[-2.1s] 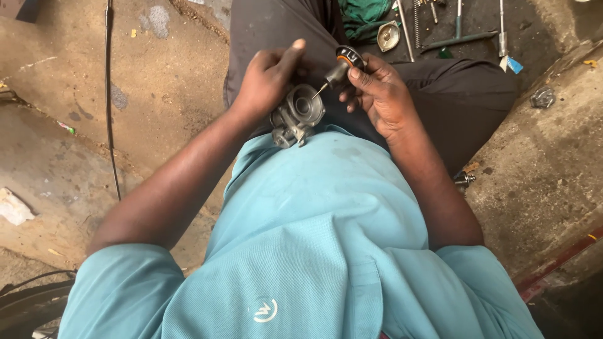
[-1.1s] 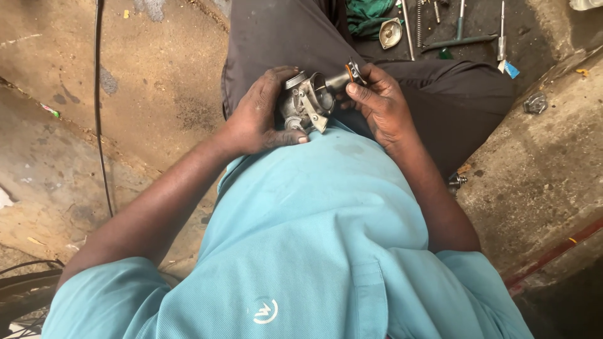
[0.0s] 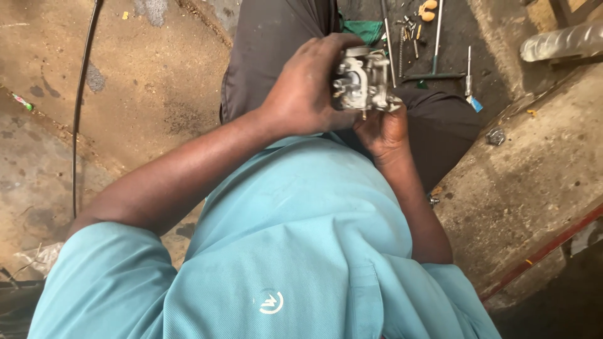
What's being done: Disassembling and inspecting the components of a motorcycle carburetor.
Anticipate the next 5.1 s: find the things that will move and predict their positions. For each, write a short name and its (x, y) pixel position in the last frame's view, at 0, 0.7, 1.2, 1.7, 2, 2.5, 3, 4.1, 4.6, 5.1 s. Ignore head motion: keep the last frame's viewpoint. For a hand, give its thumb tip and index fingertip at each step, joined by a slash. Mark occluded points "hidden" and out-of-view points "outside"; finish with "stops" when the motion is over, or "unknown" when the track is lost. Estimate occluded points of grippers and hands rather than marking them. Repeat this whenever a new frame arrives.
metal carburetor body: (364, 81) (350, 33) (387, 40) (374, 26) (375, 31) (395, 77) (414, 44) (426, 90) (435, 91) (437, 95)
black diaphragm slide with needle: hidden (408, 26) (444, 29) outside (424, 10) (428, 33) outside (463, 69) (467, 63) (472, 70)
left hand: (352, 110)/(355, 36) (316, 24)/(355, 27) (338, 30)/(402, 48) (342, 13)/(397, 64) (358, 17)/(394, 80) (373, 65)/(409, 119) (345, 26)/(407, 45) (391, 66)/(437, 101) (388, 66)/(434, 82) (390, 68)/(438, 85)
right hand: (385, 89)/(365, 74) (401, 53)/(399, 33) (428, 78)/(426, 51) (437, 61)/(441, 14) (419, 38)/(464, 34) (415, 92)/(425, 47) (435, 25)/(465, 17) (436, 117)/(467, 76) (470, 90)/(472, 75) (474, 107)/(479, 79)

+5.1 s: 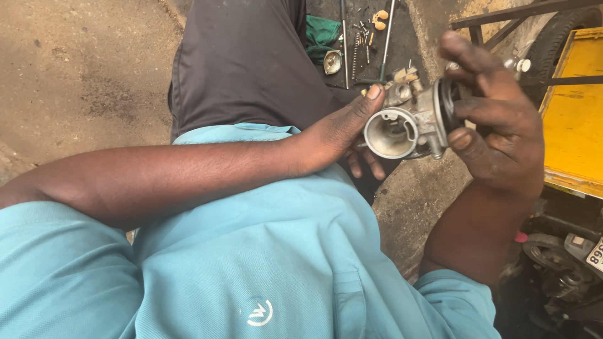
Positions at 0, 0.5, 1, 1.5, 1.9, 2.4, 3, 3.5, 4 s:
metal carburetor body: (403, 119) (397, 117) (388, 133) (398, 126) (393, 126) (383, 124) (405, 115) (404, 117) (404, 126)
black diaphragm slide with needle: (449, 105) (441, 109) (430, 121) (438, 112) (437, 124) (420, 122) (444, 104) (445, 103) (445, 110)
left hand: (373, 90)/(397, 108) (370, 89)/(392, 106) (369, 96)/(389, 113) (374, 98)/(381, 115) (372, 89)/(389, 108) (360, 91)/(380, 117) (382, 87)/(376, 117) (382, 93)/(382, 116) (382, 100)/(386, 123)
right hand: (453, 139)/(449, 113) (432, 147)/(442, 121) (427, 134)/(417, 117) (444, 121)/(424, 112) (407, 167)/(438, 123) (395, 146)/(398, 119) (456, 138)/(420, 104) (459, 127)/(431, 120) (455, 134)/(433, 123)

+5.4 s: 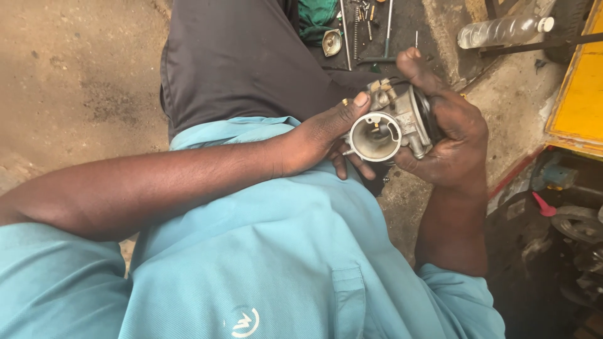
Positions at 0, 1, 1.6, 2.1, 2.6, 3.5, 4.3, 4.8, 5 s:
metal carburetor body: (386, 124) (384, 118) (369, 108) (299, 73) (279, 48) (275, 44) stops
black diaphragm slide with needle: (427, 115) (426, 108) (414, 94) (315, 75) (285, 41) (280, 34) (283, 35) (261, 53) (262, 56)
left hand: (360, 96)/(383, 116) (357, 90)/(375, 111) (347, 96)/(359, 90) (284, 94)/(273, 47) (267, 53)/(263, 9) (265, 46)/(260, 14) (273, 48)/(268, 15) (259, 62)/(245, 26) (275, 75)/(260, 23)
right hand: (391, 155)/(425, 95) (434, 148)/(420, 110) (406, 141)/(434, 87) (307, 108)/(360, 41) (295, 61)/(312, 14) (295, 67)/(298, 62) (293, 62)/(302, 34) (302, 61)/(305, 39) (298, 69)/(299, 49)

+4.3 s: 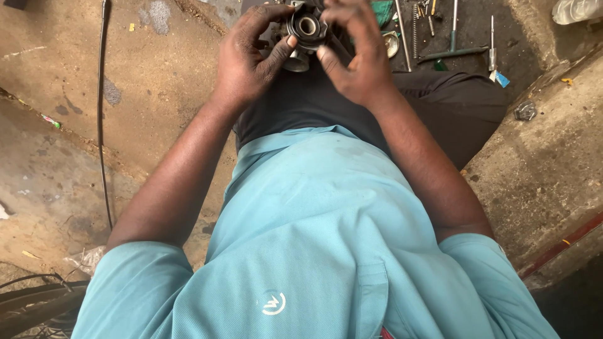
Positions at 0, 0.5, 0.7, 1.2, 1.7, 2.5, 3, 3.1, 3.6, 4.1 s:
metal carburetor body: (301, 38) (297, 41) (295, 41) (301, 42) (307, 40) (322, 47) (321, 41) (320, 44) (310, 54) (314, 61)
black diaphragm slide with needle: (307, 25) (290, 47) (288, 50) (301, 47) (308, 47) (329, 51) (333, 43) (332, 45) (339, 28) (389, 25)
left hand: (297, 41)/(290, 10) (288, 56)/(273, 24) (302, 66)/(282, 19) (315, 74)/(291, 18) (320, 79)/(295, 18) (318, 74)/(320, 1) (327, 69)/(321, 38) (328, 68)/(321, 39) (328, 58)/(323, 26) (307, 93)/(313, 32)
right hand: (323, 50)/(326, 20) (327, 48)/(326, 26) (321, 56)/(319, 37) (324, 41)/(327, 42) (332, 33)/(338, 28) (318, 63)/(332, 62) (337, 48)/(344, 51) (337, 47)/(344, 48) (335, 44)/(342, 30) (406, 25)/(412, 21)

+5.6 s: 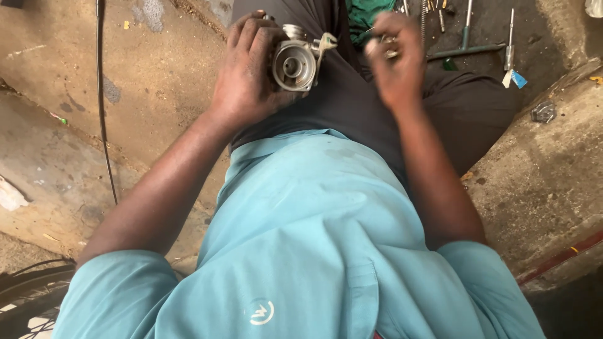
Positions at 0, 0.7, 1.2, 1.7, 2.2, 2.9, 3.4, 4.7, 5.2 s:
metal carburetor body: (296, 62) (389, 47) (312, 16) (270, 32) (266, 33) (268, 30) (269, 24) (301, 65) (299, 67)
black diaphragm slide with needle: (371, 41) (377, 26) (382, 15) stops
left hand: (301, 88)/(282, 31) (361, 78)/(381, 68) (332, 41)/outside (287, 59)/(249, 14) (287, 58)/(247, 13) (285, 57)/(245, 13) (279, 13)/outside (283, 94)/(274, 58) (283, 96)/(265, 56)
right hand: (373, 43)/(382, 23) (396, 46)/(364, 31) (362, 61)/(351, 45) (368, 79)/(364, 66) (370, 77)/(367, 67) (369, 81)/(369, 74) (289, 56)/(290, 48) (319, 75)/(318, 66) (315, 74)/(315, 61)

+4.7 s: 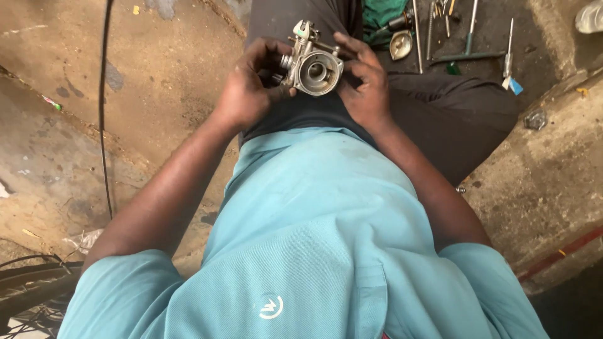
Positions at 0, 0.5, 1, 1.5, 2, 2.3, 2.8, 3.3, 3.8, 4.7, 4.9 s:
metal carburetor body: (314, 64) (312, 66) (309, 67) (304, 64) (302, 58) (299, 62) (298, 59) (298, 62) (296, 60) (298, 68) (296, 67)
left hand: (295, 91)/(289, 55) (295, 93)/(281, 51) (289, 88)/(291, 62) (274, 85)/(274, 52) (276, 95)/(299, 58) (278, 97)/(290, 73) (282, 90)/(286, 70) (285, 89)/(284, 75) (282, 94)/(287, 74) (287, 104)/(296, 89) (292, 106)/(296, 87)
right hand: (329, 76)/(330, 67) (327, 74)/(327, 62) (322, 76)/(325, 66) (323, 76)/(326, 67) (322, 81)/(317, 69) (318, 81)/(312, 67) (313, 81)/(307, 68) (314, 84)/(304, 73) (324, 82)/(304, 62) (329, 100)/(317, 88) (328, 99)/(319, 85)

